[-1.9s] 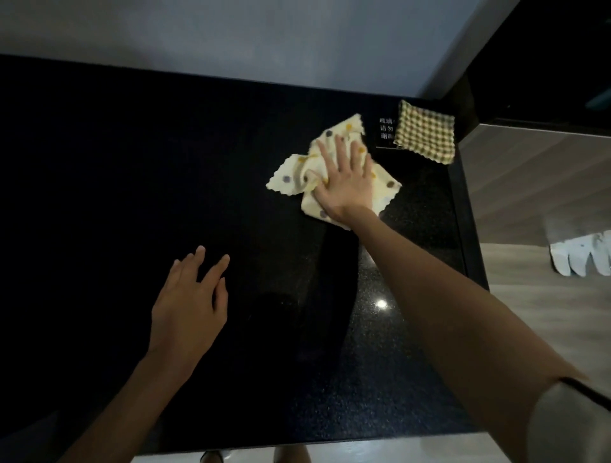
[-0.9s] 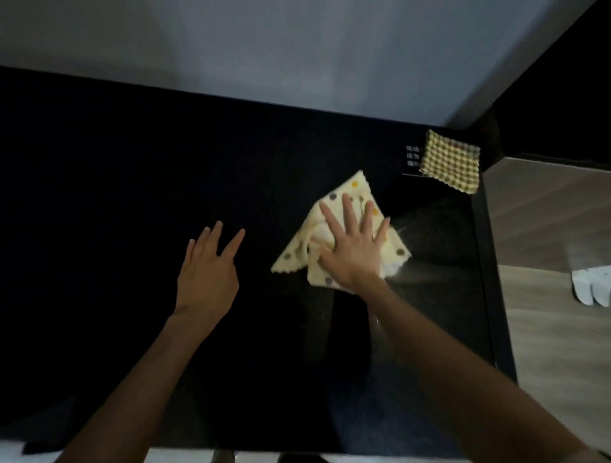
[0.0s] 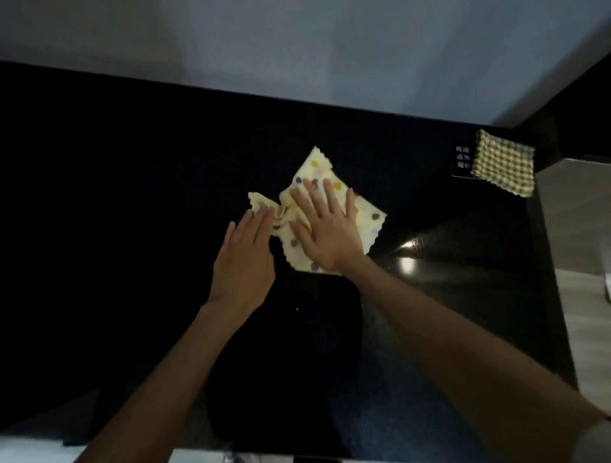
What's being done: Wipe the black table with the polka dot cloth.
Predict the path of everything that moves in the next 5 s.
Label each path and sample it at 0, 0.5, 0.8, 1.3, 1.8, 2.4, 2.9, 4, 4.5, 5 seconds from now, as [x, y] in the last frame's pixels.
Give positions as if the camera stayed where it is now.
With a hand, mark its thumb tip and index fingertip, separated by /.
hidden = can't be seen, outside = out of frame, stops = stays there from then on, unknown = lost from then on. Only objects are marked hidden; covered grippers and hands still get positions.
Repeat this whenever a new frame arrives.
cream polka dot cloth: [320, 216] [310, 398] [299, 421] [335, 313] [330, 138] [278, 167] [224, 372] [295, 158] [240, 127] [164, 287]
left hand: [264, 246]/[268, 207] [231, 421]/[271, 382] outside/[235, 435] [187, 299]/[193, 264] [181, 217]/[191, 192] [163, 224]/[177, 187] [119, 310]/[139, 272] [174, 189]/[185, 161] [154, 180]/[168, 151] [65, 250]/[78, 213]
right hand: [296, 221]/[299, 189] [285, 407]/[302, 361] [246, 414]/[298, 364] [293, 291]/[343, 264] [298, 121]/[333, 104] [241, 168]/[246, 140] [183, 364]/[201, 318] [256, 135]/[297, 113] [205, 120]/[217, 91] [123, 291]/[131, 245]

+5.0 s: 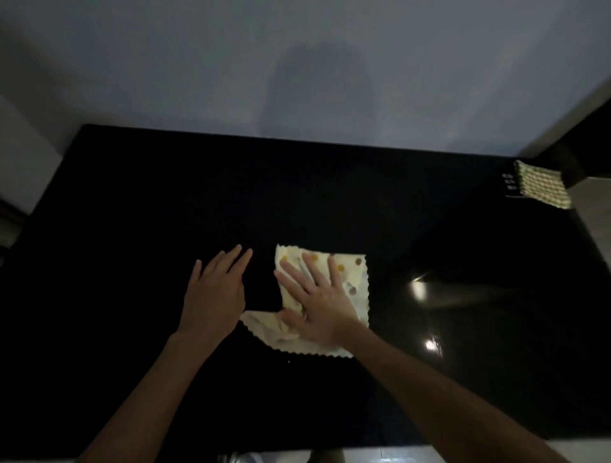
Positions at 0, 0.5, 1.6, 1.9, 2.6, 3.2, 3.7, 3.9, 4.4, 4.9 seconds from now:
cream polka dot cloth: [315, 303] [367, 397] [311, 164] [299, 206] [260, 167] [240, 355] [304, 378] [322, 304] [265, 162] [197, 184]
left hand: [239, 274]/[246, 242] [233, 340]/[245, 305] [236, 227]/[253, 199] [221, 231]/[231, 203] [174, 236]/[176, 211] [162, 301]/[165, 261] [168, 306]/[168, 263] [164, 284]/[165, 259] [153, 231]/[152, 217] [118, 229]/[123, 208]
right hand: [280, 309]/[279, 268] [331, 392]/[343, 349] [285, 155]/[297, 133] [276, 210]/[271, 183] [231, 164]/[236, 141] [204, 366]/[203, 319] [265, 367]/[286, 321] [283, 289]/[312, 256] [233, 154]/[250, 133] [165, 187]/[171, 159]

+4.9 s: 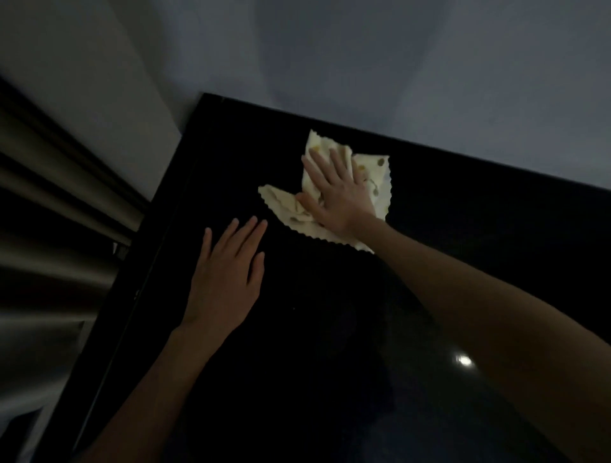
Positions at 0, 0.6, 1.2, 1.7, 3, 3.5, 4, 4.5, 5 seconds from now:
cream polka dot cloth: [336, 194] [265, 453] [351, 377] [338, 168] outside [295, 301] [249, 139] [200, 192] [135, 357]
left hand: [262, 251]/[262, 220] [173, 376]/[189, 334] [202, 329]/[218, 292] [209, 243]/[207, 222] [84, 404]/[102, 351] [114, 302]/[121, 270] [123, 245]/[133, 216] [117, 264]/[121, 230] outside/[50, 419]
right hand: [301, 193]/[308, 156] [215, 442]/[238, 382] [308, 344]/[360, 308] [297, 153]/[330, 124] outside/[195, 424] [248, 284]/[283, 240] [206, 135]/[224, 100] [154, 192]/[155, 157] [85, 364]/[86, 326]

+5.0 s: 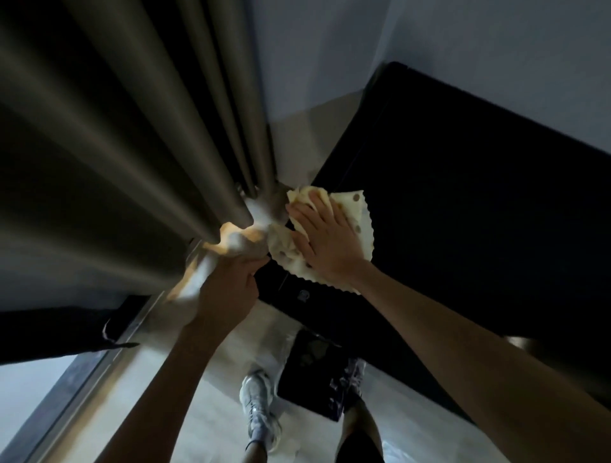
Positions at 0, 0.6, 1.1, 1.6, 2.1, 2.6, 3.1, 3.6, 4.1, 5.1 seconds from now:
cream polka dot cloth: [325, 239] [381, 345] [309, 285] [315, 247] [392, 140] [403, 104] [474, 153] [443, 225] [337, 280] outside
left hand: [252, 270]/[269, 259] [237, 307]/[257, 277] [231, 296]/[249, 270] [262, 286]/[273, 263] [353, 177]/[357, 160] [358, 163]/[361, 136] [333, 186]/[339, 161] [317, 231]/[327, 201] [263, 287]/[273, 251] [460, 425]/[494, 394]
right hand: [296, 231]/[294, 207] [337, 345]/[348, 303] [266, 270]/[304, 236] [279, 232]/[295, 202] [362, 126]/[377, 101] [380, 89]/[385, 72] [450, 125]/[473, 112] [425, 204]/[433, 178] [306, 260]/[322, 228] [554, 447]/[569, 409]

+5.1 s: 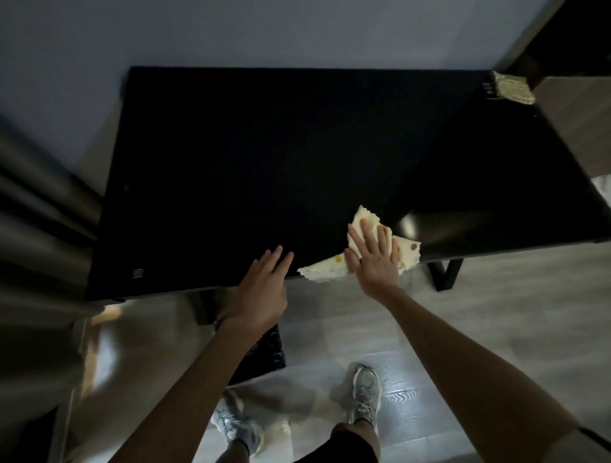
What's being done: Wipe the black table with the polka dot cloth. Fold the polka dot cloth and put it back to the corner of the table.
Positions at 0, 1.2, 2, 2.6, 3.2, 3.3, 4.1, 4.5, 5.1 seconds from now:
cream polka dot cloth: [370, 251] [579, 221] [581, 191] [594, 159] [596, 135] [583, 154] [550, 160] [564, 161] [544, 179]
left hand: [280, 273]/[288, 241] [555, 218]/[546, 197] [548, 178]/[538, 173] [582, 132]/[566, 123] [574, 141]/[582, 134] [554, 167]/[564, 161] [505, 125]/[508, 126] [512, 154]/[526, 146] [564, 190]/[546, 180]
right hand: [348, 250]/[351, 225] [555, 204]/[576, 190] [577, 151]/[574, 138] outside/[605, 121] outside outside [583, 117]/[572, 121] [601, 156]/[594, 155] [536, 155]/[522, 150]

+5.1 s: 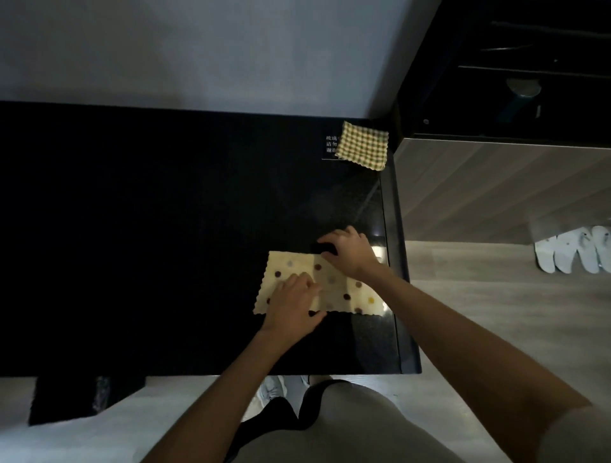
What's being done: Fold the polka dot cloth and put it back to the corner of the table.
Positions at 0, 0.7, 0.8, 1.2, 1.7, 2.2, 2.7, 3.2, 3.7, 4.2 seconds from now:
cream polka dot cloth: [320, 284] [332, 232] [332, 223] [350, 217] [338, 217] [302, 170] [299, 221] [298, 192] [304, 131] [302, 134]
left hand: [326, 307]/[320, 286] [318, 240]/[317, 255] [322, 226]/[337, 243] [331, 224]/[340, 232] [303, 206]/[307, 205] [284, 184]/[285, 166] [285, 216]/[270, 199] [285, 170]/[278, 170] [290, 126]/[289, 112] [301, 157]/[311, 140]
right hand: [323, 250]/[319, 238] [346, 199]/[345, 205] [359, 191]/[356, 196] [376, 187]/[358, 191] [367, 187]/[368, 190] [323, 184]/[321, 175] [319, 212]/[327, 207] [309, 173]/[316, 174] [321, 117]/[327, 100] [334, 146]/[341, 127]

